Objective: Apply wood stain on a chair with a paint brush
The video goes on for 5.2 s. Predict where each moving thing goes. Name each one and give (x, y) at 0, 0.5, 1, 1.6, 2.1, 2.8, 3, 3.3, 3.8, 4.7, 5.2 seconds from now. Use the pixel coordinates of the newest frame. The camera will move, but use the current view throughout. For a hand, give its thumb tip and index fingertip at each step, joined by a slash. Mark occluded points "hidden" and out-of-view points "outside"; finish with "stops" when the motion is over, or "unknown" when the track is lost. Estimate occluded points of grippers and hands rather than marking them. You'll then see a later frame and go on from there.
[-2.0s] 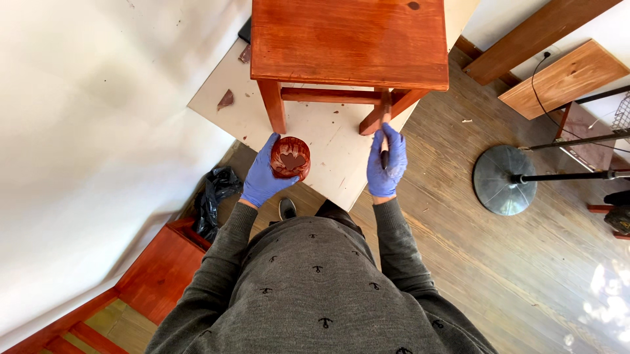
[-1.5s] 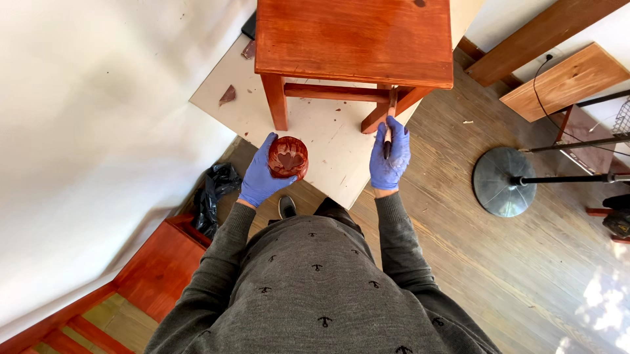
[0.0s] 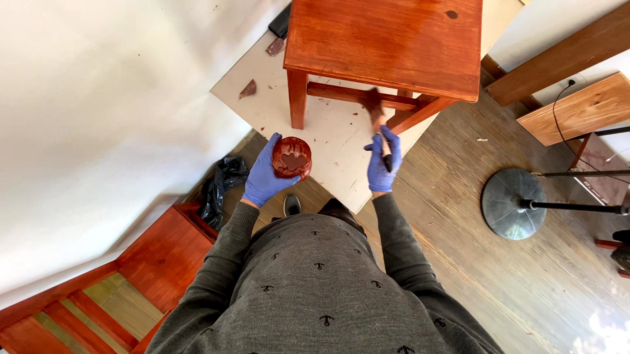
round cup of red-brown stain: (292, 158) (296, 156) (295, 166) (316, 170) (328, 182) (293, 188) (284, 172) (279, 154) (277, 138) (282, 139) (270, 143)
paint brush with black-tipped handle: (379, 128) (386, 141) (355, 151) (465, 143) (496, 155) (381, 137) (417, 144) (341, 134) (374, 133) (351, 138) (326, 125)
left hand: (301, 183)/(278, 136) (304, 181)/(282, 134) (304, 189)/(281, 144) (320, 194)/(305, 147) (333, 206)/(316, 157) (303, 213)/(277, 166) (293, 197)/(270, 147) (282, 181)/(271, 127) (278, 167)/(270, 110) (279, 167)/(276, 111) (270, 172)/(262, 117)
right hand: (378, 133)/(382, 126) (385, 148)/(389, 139) (359, 152)/(357, 146) (477, 156)/(473, 144) (500, 167)/(499, 156) (378, 149)/(381, 135) (415, 157)/(420, 145) (343, 145)/(344, 131) (369, 143)/(374, 131) (356, 150)/(356, 138) (323, 136)/(325, 122)

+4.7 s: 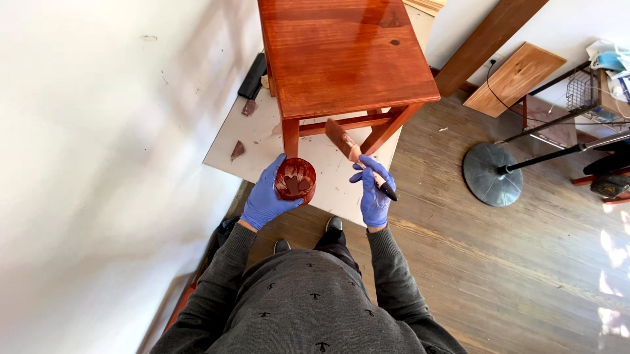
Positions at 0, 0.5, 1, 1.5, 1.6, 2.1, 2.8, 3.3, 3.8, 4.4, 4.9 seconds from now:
round cup of red-brown stain: (295, 180) (285, 188) (270, 194) (273, 189) (272, 189) (272, 192) (256, 198) (260, 201) (273, 203) (302, 206) (390, 217)
paint brush with black-tipped handle: (358, 158) (337, 155) (326, 153) (322, 160) (334, 153) (349, 152) (375, 149) (393, 143) (321, 173) (372, 203) (470, 235)
left hand: (301, 206)/(283, 158) (292, 213)/(270, 167) (282, 219)/(254, 174) (284, 213)/(257, 168) (283, 215)/(256, 170) (283, 215)/(257, 172) (271, 224)/(239, 180) (275, 224)/(244, 184) (284, 226)/(260, 184) (310, 230)/(293, 184) (389, 241)/(387, 194)
right hand: (367, 167)/(363, 157) (338, 164)/(335, 152) (335, 160)/(331, 151) (329, 170)/(324, 161) (341, 161)/(336, 150) (350, 163)/(348, 152) (378, 163)/(380, 151) (398, 154)/(400, 143) (326, 186)/(321, 175) (379, 204)/(373, 200) (482, 239)/(471, 231)

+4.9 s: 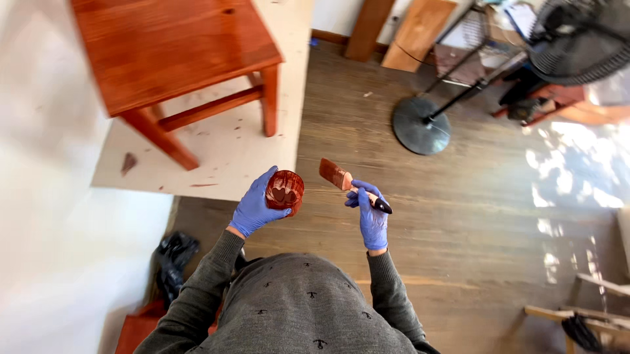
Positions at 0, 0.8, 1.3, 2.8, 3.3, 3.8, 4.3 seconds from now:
round cup of red-brown stain: (285, 191) (361, 153) (367, 88) (353, 11) (326, 7) outside outside
paint brush with black-tipped handle: (352, 187) (424, 153) (427, 83) outside outside outside outside
left hand: (289, 214)/(276, 169) (362, 176)/(356, 132) (368, 109)/(363, 68) (371, 20)/outside (340, 18)/outside (320, 9)/outside (310, 8)/outside
right hand: (362, 188)/(354, 183) (424, 159)/(426, 154) (431, 80)/(425, 81) outside outside outside outside

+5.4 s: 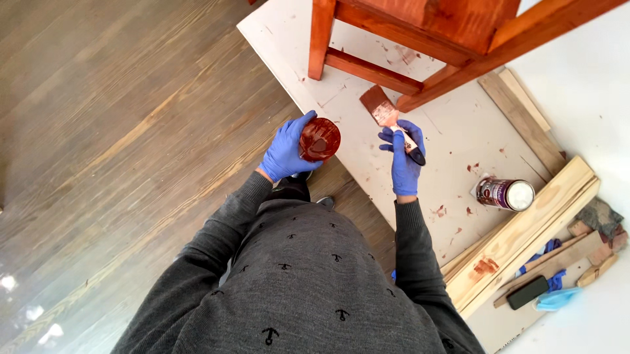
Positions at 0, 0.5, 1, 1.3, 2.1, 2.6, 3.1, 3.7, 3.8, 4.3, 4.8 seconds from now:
round cup of red-brown stain: (319, 140) (308, 118) (308, 105) (291, 93) (294, 97) (297, 102) (297, 108) (296, 104) (296, 104) (302, 103) (312, 108)
paint brush with black-tipped handle: (392, 124) (365, 98) (383, 103) (338, 80) (341, 84) (399, 111) (357, 91) (367, 90) (366, 93) (386, 103) (365, 97)
left hand: (321, 165)/(313, 113) (308, 143)/(305, 91) (308, 130)/(310, 78) (295, 121)/(290, 66) (297, 123)/(290, 69) (298, 127)/(294, 76) (298, 132)/(294, 80) (300, 131)/(295, 79) (298, 130)/(294, 79) (305, 128)/(302, 76) (312, 132)/(313, 80)
right hand: (398, 129)/(398, 122) (362, 105)/(366, 96) (374, 107)/(383, 99) (335, 87)/(337, 77) (339, 91)/(342, 82) (389, 115)/(398, 108) (354, 96)/(357, 87) (364, 92)/(368, 85) (364, 95)/(368, 88) (382, 104)/(389, 96) (359, 104)/(365, 95)

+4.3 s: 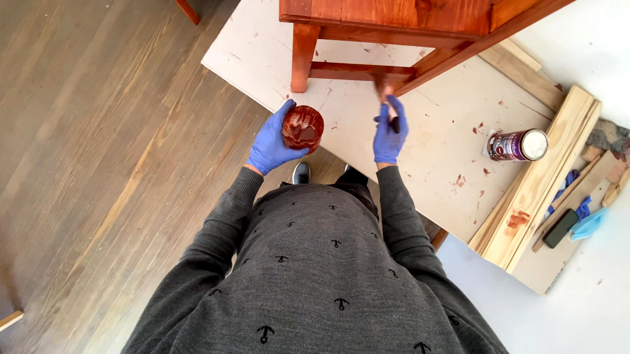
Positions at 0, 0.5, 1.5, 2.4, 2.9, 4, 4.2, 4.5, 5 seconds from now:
round cup of red-brown stain: (302, 128) (313, 129) (302, 134) (329, 134) (341, 138) (344, 133) (346, 136) (347, 135) (339, 135)
paint brush with black-tipped handle: (387, 101) (364, 102) (348, 107) (371, 143) (361, 136) (429, 146) (425, 146) (410, 139) (404, 126)
left hand: (312, 152)/(293, 101) (321, 153)/(305, 101) (309, 158)/(293, 107) (332, 160)/(327, 107) (345, 162)/(346, 109) (345, 159)/(343, 106) (347, 160)/(348, 109) (349, 158)/(349, 108) (341, 159)/(338, 108)
right hand: (383, 103)/(388, 93) (360, 110)/(363, 100) (347, 111)/(347, 101) (374, 137)/(373, 136) (356, 131)/(354, 130) (442, 140)/(438, 139) (417, 149)/(427, 142) (414, 140)/(410, 140) (402, 132)/(407, 124)

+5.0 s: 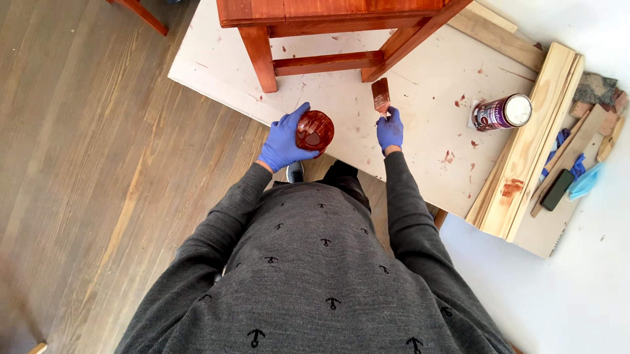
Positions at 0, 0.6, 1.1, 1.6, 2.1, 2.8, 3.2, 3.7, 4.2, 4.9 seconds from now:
round cup of red-brown stain: (314, 132) (308, 133) (305, 132) (307, 133) (302, 135) (307, 136) (301, 134) (294, 135) (275, 139) (266, 141)
paint brush with black-tipped handle: (384, 110) (392, 107) (392, 99) (380, 95) (384, 101) (439, 89) (385, 111) (347, 95) (335, 85) (332, 92)
left hand: (320, 155)/(308, 105) (316, 157)/(302, 107) (312, 157)/(298, 106) (313, 157)/(300, 106) (310, 159)/(294, 108) (314, 160)/(300, 109) (309, 158)/(293, 107) (303, 158)/(285, 108) (288, 161)/(263, 113) (280, 159)/(253, 115)
right hand: (382, 116)/(387, 107) (390, 119)/(396, 104) (387, 111)/(394, 99) (378, 102)/(380, 92) (382, 108)/(384, 100) (428, 102)/(447, 87) (382, 121)/(385, 110) (342, 96)/(340, 96) (334, 80)/(333, 76) (325, 88)/(335, 89)

